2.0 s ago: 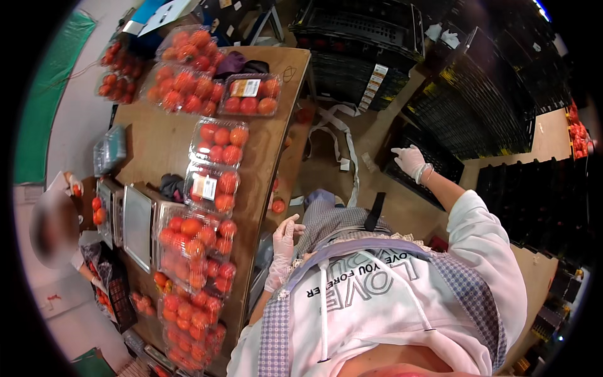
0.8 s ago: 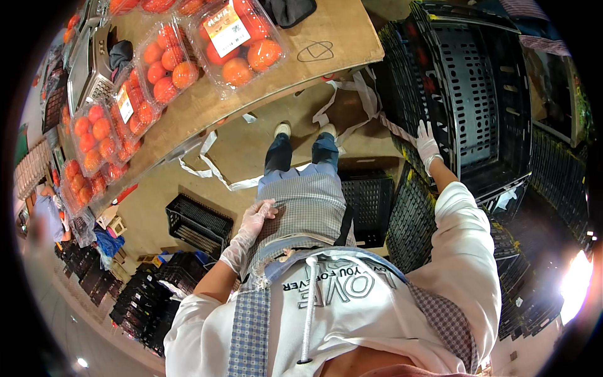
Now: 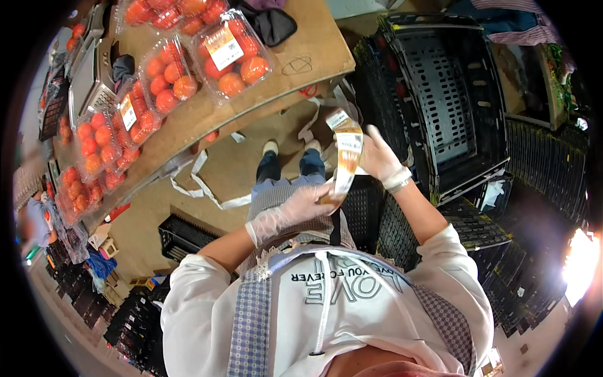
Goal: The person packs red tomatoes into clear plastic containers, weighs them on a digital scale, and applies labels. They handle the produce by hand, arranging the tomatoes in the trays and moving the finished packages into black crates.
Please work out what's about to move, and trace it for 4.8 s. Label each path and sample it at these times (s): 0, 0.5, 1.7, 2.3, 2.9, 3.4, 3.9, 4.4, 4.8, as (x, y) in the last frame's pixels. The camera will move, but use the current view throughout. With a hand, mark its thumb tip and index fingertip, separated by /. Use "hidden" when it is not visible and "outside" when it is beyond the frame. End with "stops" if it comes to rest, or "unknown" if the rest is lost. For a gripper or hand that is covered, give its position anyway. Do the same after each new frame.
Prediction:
long strip of sticker labels: (346, 156) (288, 157) (187, 161) (200, 149) (202, 129) (231, 117) (228, 128) (213, 149) (169, 148)
clear box of six red tomatoes: (155, 9) (155, 9) (155, 9) (155, 9) (155, 9) outside (112, 88) (126, 115) (115, 112)
orange and white sticker label: hidden (242, 132) (111, 115) (143, 86) (157, 76) stops
left hand: (332, 209)/(337, 185) (235, 133)/(218, 104) (119, 137)/(114, 125) (139, 86)/(144, 82) (152, 74)/(142, 64) (140, 0)/outside (92, 108)/(101, 100) (105, 133)/(112, 122) (111, 142)/(109, 124)
right hand: (366, 129)/(342, 130) (285, 174)/(273, 155) (151, 166)/(150, 131) (165, 139)/(168, 109) (174, 116)/(168, 93) (193, 103)/(196, 98) (183, 114)/(187, 110) (169, 147)/(174, 146) (124, 145)/(129, 143)

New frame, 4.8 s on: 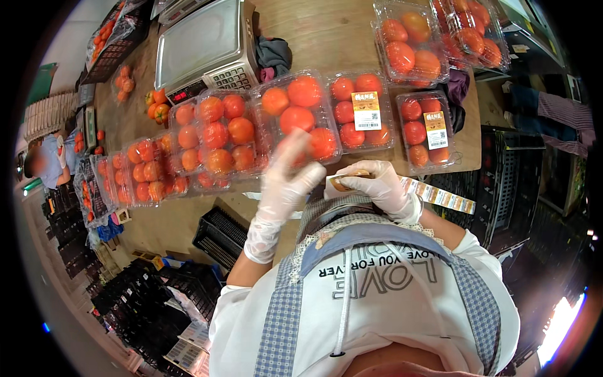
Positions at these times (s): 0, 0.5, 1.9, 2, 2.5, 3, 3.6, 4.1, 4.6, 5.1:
long strip of sticker labels: (347, 184) (319, 179) (405, 151) (395, 155) (466, 133) (435, 141) (434, 131) (408, 90) (359, 55) (400, 92)
clear box of red and orange tomatoes: (410, 44) (410, 44) (410, 44) (410, 44) (410, 44) (410, 44) (410, 44) (387, 45) (309, 12) outside
orange and white sticker label: hidden (283, 146) (298, 116) stops
orange and white sticker label: hidden hidden (381, 104) (360, 31) (410, 69) (422, 89) (489, 180) (473, 153) (433, 82) (469, 123)
left hand: (314, 165)/(302, 135) (256, 144)/(256, 138) (365, 83)/(364, 77) (337, 12)/(334, 11) (404, 53)/(401, 45) (418, 70)/(414, 64) (425, 28)/(422, 16) outside/(371, 1) (320, 35)/(320, 3) (310, 5)/outside
right hand: (345, 182)/(339, 177) (332, 166)/(328, 166) (402, 123)/(392, 120) (408, 135)/(404, 132) (458, 109)/(453, 114) (433, 131)/(429, 123) (439, 110)/(432, 102) (410, 79)/(405, 71) (350, 38)/(339, 37) (387, 77)/(377, 72)

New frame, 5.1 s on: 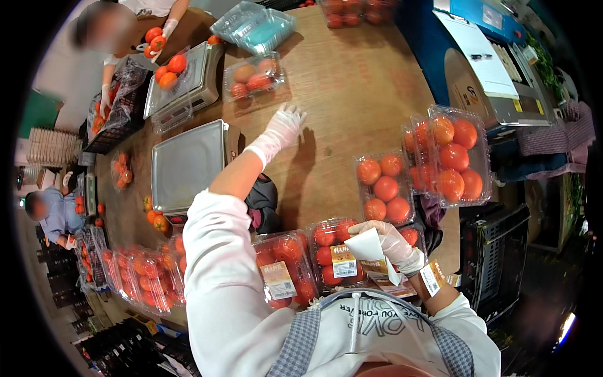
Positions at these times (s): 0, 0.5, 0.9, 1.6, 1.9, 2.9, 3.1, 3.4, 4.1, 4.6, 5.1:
long strip of sticker labels: (372, 253) (413, 272) (437, 269) (470, 241) (437, 291) (432, 282) (432, 279) (445, 279) (440, 287) (431, 298) (393, 298)
clear box of five tomatoes: (455, 156) (455, 156) (455, 156) (453, 165) (404, 237) (397, 244) (401, 247) (399, 248) (397, 246) (409, 253) (396, 245)
orange and white sticker label: (432, 277) (454, 312) (469, 307) (490, 293) (473, 325) (462, 324) (460, 322) (460, 324) (459, 329) (457, 333) (437, 337)
left hand: (295, 126)/(304, 110) (243, 89)/(231, 78) (259, 70)/(248, 58) (433, 124)/(427, 119) (369, 206)/(374, 199) (369, 238)/(373, 240) (367, 234)/(380, 253) (383, 252)/(400, 236) (398, 244)/(405, 240) (385, 233)/(396, 230) (369, 201)/(367, 203)
right hand: (361, 241)/(353, 230) (412, 260)/(406, 254) (438, 255)/(436, 251) (476, 224)/(476, 209) (436, 282)/(435, 274) (441, 268)/(430, 259) (443, 261)/(429, 254) (459, 266)/(444, 254) (453, 275)/(448, 263) (433, 296)/(426, 281) (394, 294)/(393, 287)

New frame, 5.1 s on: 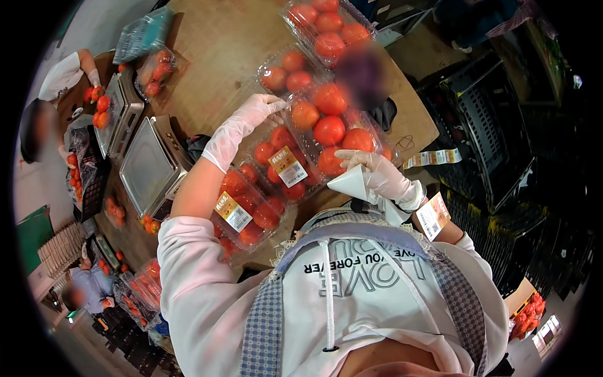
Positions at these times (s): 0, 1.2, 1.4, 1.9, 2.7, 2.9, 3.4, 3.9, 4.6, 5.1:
long strip of sticker labels: (353, 185) (372, 180) (381, 175) (404, 133) (406, 167) (397, 155) (331, 136) (296, 158) (334, 151) (377, 110)
clear box of five tomatoes: (330, 129) (331, 130) (333, 128) (333, 128) (333, 128) (333, 128) (287, 121) (221, 103) stops
orange and white sticker label: (433, 216) (435, 225) (443, 234) (487, 163) (472, 175) (468, 171) (426, 141) (338, 138) (295, 78) (298, 68)
orange and white sticker label: hidden hidden hidden (399, 153) (333, 130) (333, 129) (287, 132) (215, 105) stops
left hand: (285, 102)/(288, 106) (336, 174)/(341, 177) (336, 171)/(343, 177) (388, 161)/(374, 126) (323, 128)/(317, 115) (326, 127)/(311, 108) (263, 130)/(243, 116) (201, 101)/(187, 95) (280, 76)/(280, 73) (310, 71)/(291, 49)
right hand: (352, 180)/(347, 173) (380, 164)/(370, 159) (387, 164)/(379, 156) (394, 127)/(389, 125) (402, 158)/(404, 160) (403, 139)/(393, 151) (328, 117)/(313, 113) (255, 148)/(257, 153) (314, 148)/(299, 149) (355, 77)/(353, 77)

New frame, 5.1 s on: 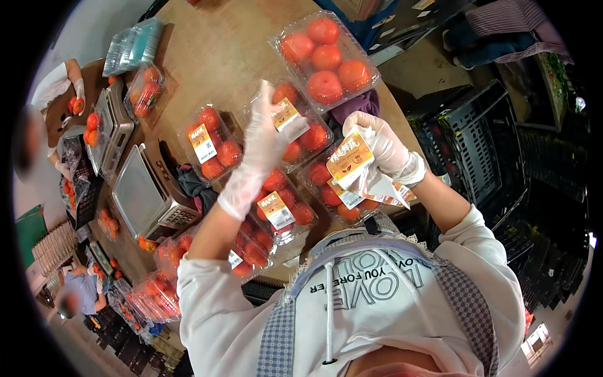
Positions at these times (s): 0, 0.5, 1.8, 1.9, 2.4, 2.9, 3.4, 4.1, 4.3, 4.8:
long strip of sticker labels: (367, 174) (383, 162) (350, 138) (375, 128) (395, 142) (372, 142) (392, 141) (410, 246) (332, 350) (284, 308)
clear box of five red tomatoes: (324, 61) (324, 61) (281, 129) stops
clear box of six orange-red tomatoes: (177, 256) (177, 256) (177, 256) (177, 256) (177, 256) (177, 256) (177, 256) (177, 256) (177, 256) (205, 246)
orange and white sticker label: (350, 160) (359, 150) (282, 132) (274, 130) stops
orange and white sticker label: hidden hidden (349, 153) (377, 151) (379, 121) (307, 16) (327, 68) (321, 75) stops
orange and white sticker label: hidden hidden hidden hidden hidden hidden hidden (418, 226) (345, 328) (284, 296)
left hand: (301, 121)/(281, 92) (347, 152)/(348, 139) (281, 103)/(246, 77) (374, 136)/(372, 96) (361, 108)/(362, 100) (296, 16)/(296, 14) (316, 51)/(309, 40) (386, 268)/(383, 220) (254, 334)/(239, 306) (201, 249)/(170, 238)
right hand: (349, 137)/(346, 132) (360, 139)/(359, 124) (352, 118)/(347, 110) (376, 99)/(373, 88) (375, 106)/(365, 87) (387, 124)/(379, 124) (401, 142)/(405, 143) (398, 224)/(393, 207) (320, 347)/(307, 336) (274, 296)/(262, 296)

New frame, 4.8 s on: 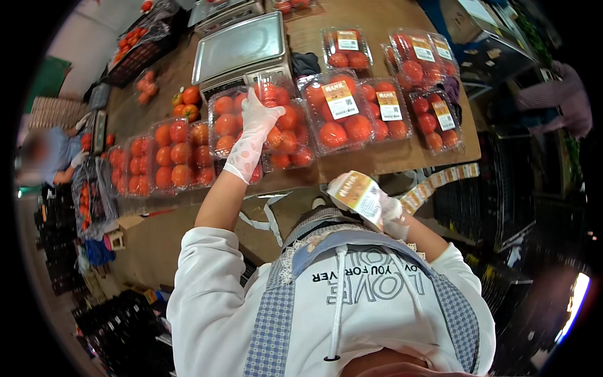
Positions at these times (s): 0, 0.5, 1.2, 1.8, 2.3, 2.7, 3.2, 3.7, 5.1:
long strip of sticker labels: (363, 198) (376, 163) (350, 168) (296, 201) (271, 167) (294, 193) (290, 209) (297, 205) (180, 213)
orange and white sticker label: (358, 193) (375, 152) (342, 163) (295, 115) (276, 115) stops
orange and white sticker label: hidden hidden hidden hidden (234, 173) (259, 172) (226, 117) (211, 128) hidden
orange and white sticker label: hidden hidden hidden hidden hidden hidden hidden (285, 204) (126, 196)
left hand: (283, 109)/(250, 87) (264, 115)/(263, 98) (327, 164)/(328, 150) (286, 112)/(284, 102) (244, 158)/(269, 139) (257, 159)/(261, 150) (229, 112)/(232, 105) (276, 218)/(302, 190) (119, 190)/(117, 183)
right hand: (363, 172)/(343, 172) (382, 137)/(375, 133) (339, 154)/(335, 148) (259, 220)/(272, 212) (280, 136)/(284, 111) (290, 159)/(288, 154) (278, 204)/(288, 205) (307, 182)/(316, 182) (187, 221)/(188, 218)

